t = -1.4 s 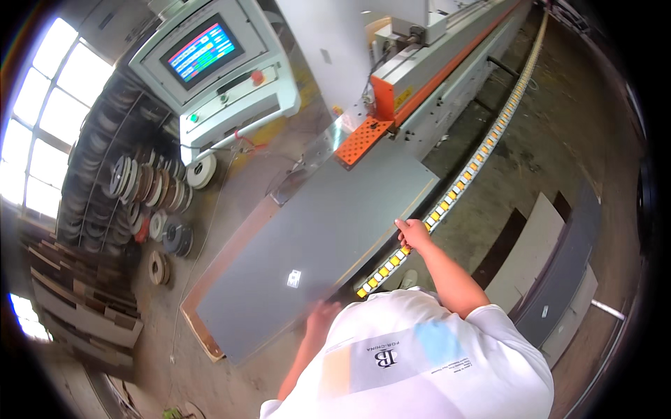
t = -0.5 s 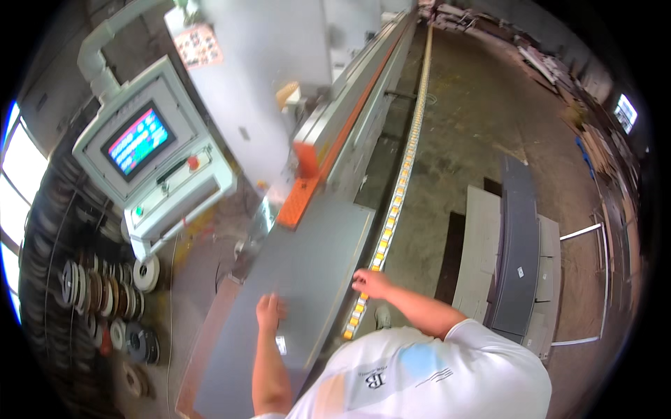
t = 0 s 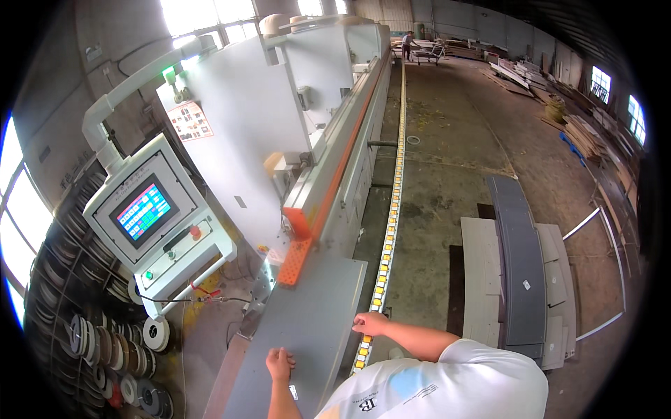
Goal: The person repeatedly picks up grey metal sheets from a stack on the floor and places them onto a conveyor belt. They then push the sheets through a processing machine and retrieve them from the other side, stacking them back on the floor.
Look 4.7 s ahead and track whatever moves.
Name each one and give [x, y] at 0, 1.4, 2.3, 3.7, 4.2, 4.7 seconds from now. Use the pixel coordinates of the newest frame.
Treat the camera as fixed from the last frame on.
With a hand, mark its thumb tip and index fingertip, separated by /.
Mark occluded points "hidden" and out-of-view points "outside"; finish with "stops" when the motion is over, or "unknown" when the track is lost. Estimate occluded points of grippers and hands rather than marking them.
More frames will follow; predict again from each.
grey panel with white label: [299, 346] [294, 355] [298, 363] [304, 333] [311, 311] [321, 278]
left hand: [283, 349]/[286, 353] [164, 233]/[157, 226] [296, 379]/[300, 383] [336, 400]/[340, 399] [291, 407]/[281, 399] [303, 376]/[295, 366]
right hand: [354, 329]/[357, 324] [351, 319]/[364, 329] [351, 321]/[362, 329] [358, 308]/[365, 315] [352, 344]/[358, 350] [417, 358]/[419, 364]

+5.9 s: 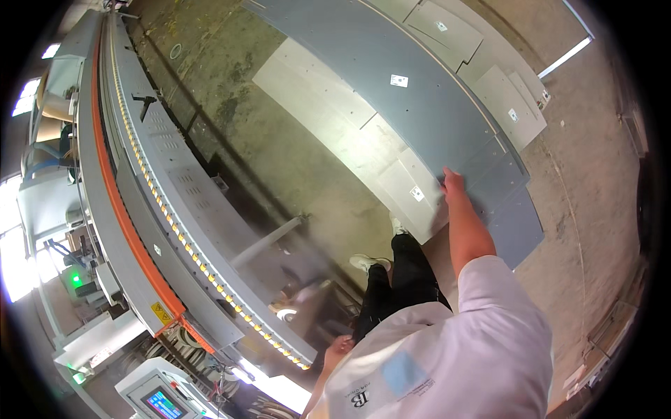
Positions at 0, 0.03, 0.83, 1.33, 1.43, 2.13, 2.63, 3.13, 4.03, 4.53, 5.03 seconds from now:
short grey panel with white label: [414, 82] [414, 81] [407, 82] [464, 169] [469, 187] [314, 236] [297, 328] [279, 367] [264, 347] [254, 317] [225, 303]
left hand: [349, 344]/[349, 339] [350, 344]/[350, 339] [352, 318]/[355, 316] [402, 201]/[411, 204] [408, 188]/[419, 188] [345, 304]/[340, 285] [333, 360]/[334, 353] [330, 386]/[332, 374] [292, 359]/[290, 343] [268, 337]/[270, 320] [282, 348]/[283, 334]
right hand: [444, 168]/[444, 175] [443, 167]/[443, 175] [423, 180]/[426, 187] [487, 282]/[489, 280] [498, 306]/[499, 303] [495, 215]/[480, 212] [316, 238]/[331, 232] [232, 314]/[230, 306] [373, 260]/[376, 256] [381, 264]/[384, 261] [394, 275]/[399, 270]

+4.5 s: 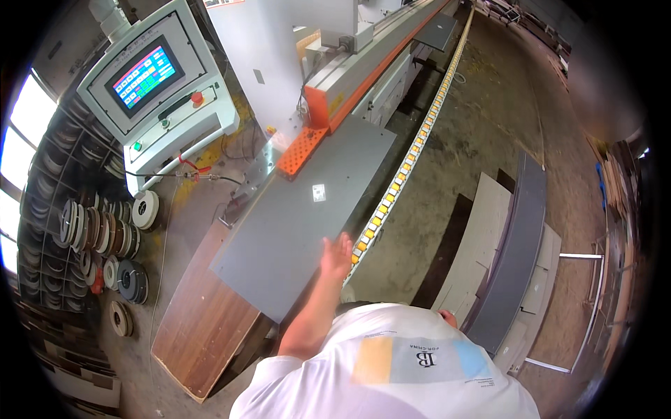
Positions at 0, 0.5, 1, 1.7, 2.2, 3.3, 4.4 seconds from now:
short grey panel with white label: [302, 209] [337, 166] [407, 28] stops
grey grooved panel: [517, 257] [517, 257] [517, 257] [514, 293] [512, 293] [528, 335] [337, 306]
left hand: [323, 240]/[339, 237] [314, 258]/[330, 255] [362, 237]/[369, 243] [387, 325]/[384, 326] [390, 332]/[387, 330] [473, 325]/[466, 325] [310, 347]/[317, 341]
right hand: [435, 314]/[434, 315] [429, 328]/[428, 329] [419, 356]/[416, 358] [452, 344]/[446, 346] [465, 338]/[460, 339] outside [466, 258]/[461, 265]

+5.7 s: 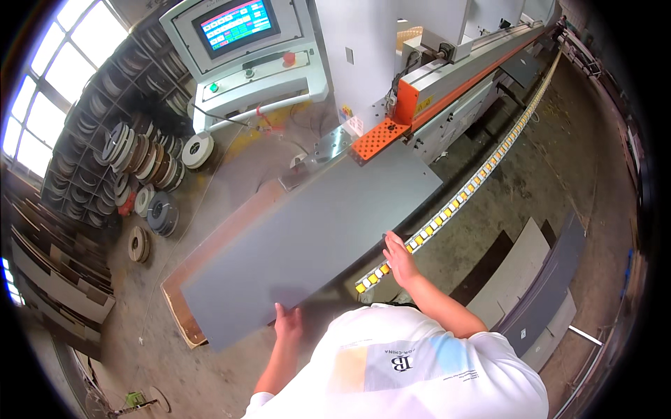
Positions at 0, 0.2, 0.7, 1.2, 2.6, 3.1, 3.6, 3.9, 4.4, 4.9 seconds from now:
grey grooved panel: [309, 236] [317, 229] [343, 216] [364, 199] [516, 109] stops
grey grooved panel with white label: [533, 317] [533, 317] [533, 317] [533, 317] [533, 317] [513, 328] [508, 329] [515, 332] [513, 370] [488, 374]
left hand: [275, 304]/[284, 300] [289, 295]/[300, 291] [337, 278]/[343, 277] [305, 288]/[297, 274] [422, 327]/[426, 322] [399, 333]/[398, 328] [388, 344]/[386, 340] [394, 344]/[392, 339] [479, 353]/[471, 357] [474, 358]/[472, 360]
right hand: [393, 241]/[389, 232] [404, 229]/[401, 220] [429, 208]/[423, 203] [440, 279]/[436, 280] [411, 373]/[406, 376] [461, 360]/[455, 358] [466, 356]/[456, 355] [470, 358]/[463, 359] [455, 408]/[451, 407] outside

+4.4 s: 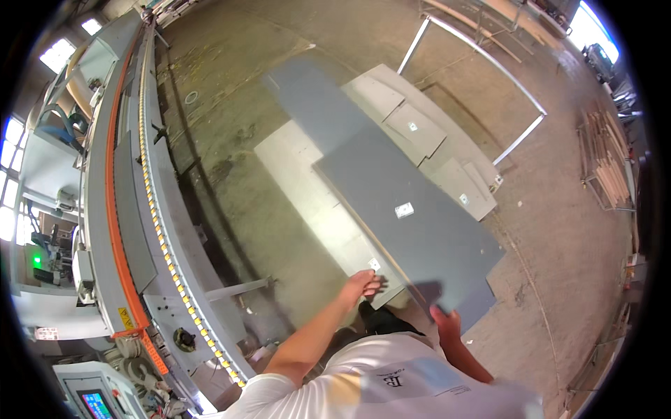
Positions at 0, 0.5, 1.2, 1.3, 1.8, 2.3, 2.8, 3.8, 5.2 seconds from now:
grey grooved panel with white label: [404, 222] [389, 278] [256, 358] [255, 374] [239, 416] [216, 415] [213, 413] [187, 374] [140, 208]
left hand: [368, 273]/[375, 277] [369, 285]/[376, 279] [283, 392]/[288, 379] [285, 403]/[289, 391] outside/[291, 418] [255, 415]/[260, 402] [252, 411]/[256, 397] [245, 397]/[247, 388] [325, 354]/[326, 350]
right hand: [434, 309]/[435, 307] [468, 358]/[467, 354] [351, 274]/[357, 279] [321, 284]/[332, 286] [217, 339]/[215, 331] [316, 318]/[315, 310] [338, 321]/[341, 317] [349, 318]/[352, 315] [403, 322]/[404, 322]

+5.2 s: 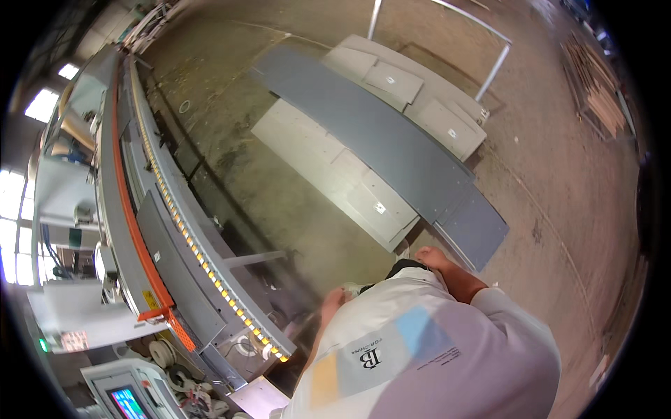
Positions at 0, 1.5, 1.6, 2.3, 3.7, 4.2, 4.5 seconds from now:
long plain grey panel: [383, 147] [386, 157] [386, 157] [409, 170] [293, 294] [314, 359] [316, 385]
left hand: [342, 297]/[343, 293] [354, 319]/[356, 317] [353, 318]/[355, 316] [365, 238]/[367, 240] [283, 349]/[284, 315] [346, 418]/[335, 400] outside/[349, 412]
right hand: [416, 255]/[417, 256] [416, 229]/[418, 229] [416, 230]/[419, 229] [489, 295]/[490, 295] [503, 177]/[494, 179] [354, 152]/[362, 158] [295, 208]/[312, 202]

